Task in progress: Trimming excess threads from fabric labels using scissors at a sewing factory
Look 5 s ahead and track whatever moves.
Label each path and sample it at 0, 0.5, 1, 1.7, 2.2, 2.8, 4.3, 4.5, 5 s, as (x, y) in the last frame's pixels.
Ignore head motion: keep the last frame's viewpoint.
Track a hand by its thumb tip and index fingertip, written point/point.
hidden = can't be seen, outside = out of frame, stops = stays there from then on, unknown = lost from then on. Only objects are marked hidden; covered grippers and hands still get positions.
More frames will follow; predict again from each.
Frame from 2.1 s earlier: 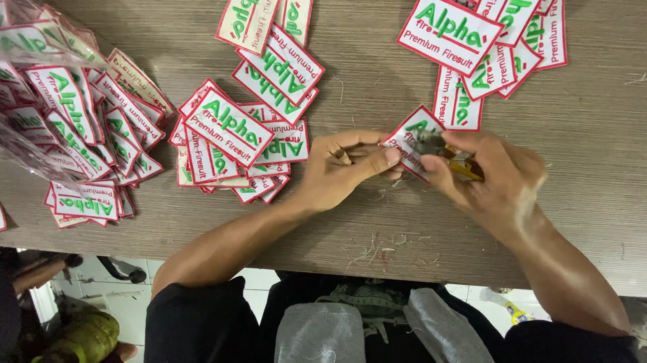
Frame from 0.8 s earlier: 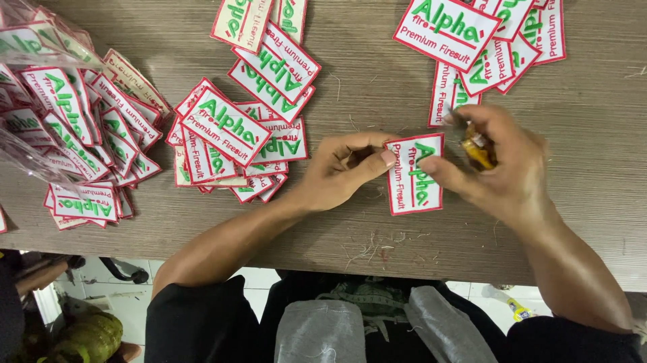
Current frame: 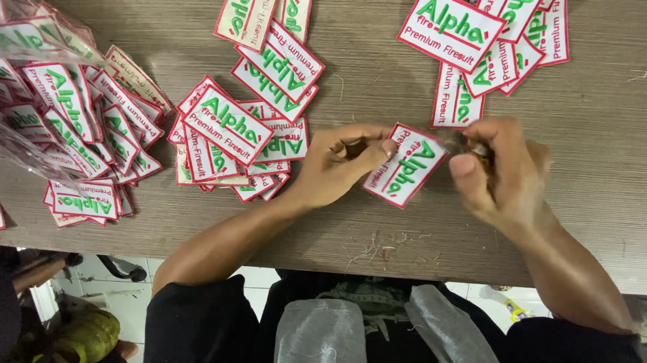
red-bordered white Alpha label: (404, 166) (392, 169) (397, 190) (395, 171) (394, 174) (401, 191) (399, 180) (399, 181) (399, 185)
yellow-handled thread snips: (467, 148) (447, 158) (421, 183) (454, 162) (442, 160) (452, 163) (459, 169) (456, 165) (452, 165)
left hand: (392, 146)/(401, 140) (392, 146)/(396, 153) (405, 171)/(411, 165) (393, 145)/(397, 150) (395, 150)/(401, 156) (404, 169)/(410, 167) (395, 153)/(405, 157) (397, 156)/(407, 157) (398, 161)/(409, 160)
right hand: (462, 160)/(474, 140) (424, 162)/(460, 148) (442, 156)/(420, 157) (432, 165)/(465, 156) (420, 160)/(453, 156) (427, 162)/(436, 143) (435, 172)/(468, 164) (435, 169)/(462, 160) (431, 170)/(462, 161)

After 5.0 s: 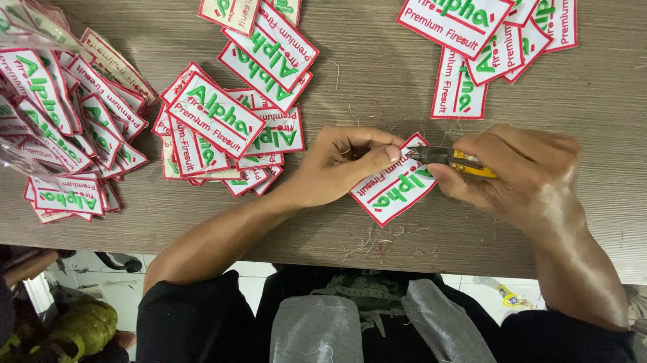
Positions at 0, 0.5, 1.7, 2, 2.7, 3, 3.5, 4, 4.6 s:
red-bordered white Alpha label: (397, 180) (409, 179) (409, 156) (408, 153) (405, 160) (405, 158) (399, 166) (391, 169) (404, 163)
yellow-handled thread snips: (453, 159) (437, 185) (470, 139) (450, 140) (458, 141) (452, 142) (451, 144) (445, 152) (447, 147)
left hand: (397, 155)/(408, 154) (401, 160)/(416, 154) (391, 138)/(400, 132) (389, 139)/(401, 121) (392, 142)/(408, 118) (396, 146)/(408, 125) (391, 140)/(403, 133) (388, 139)/(397, 142) (393, 149)/(408, 129)
right hand: (431, 165)/(464, 155) (446, 139)/(419, 150) (456, 146)/(471, 127) (427, 144)/(468, 137) (433, 149)/(481, 138) (426, 149)/(471, 141) (421, 155)/(469, 142) (422, 162)/(460, 146) (421, 156)/(468, 145)

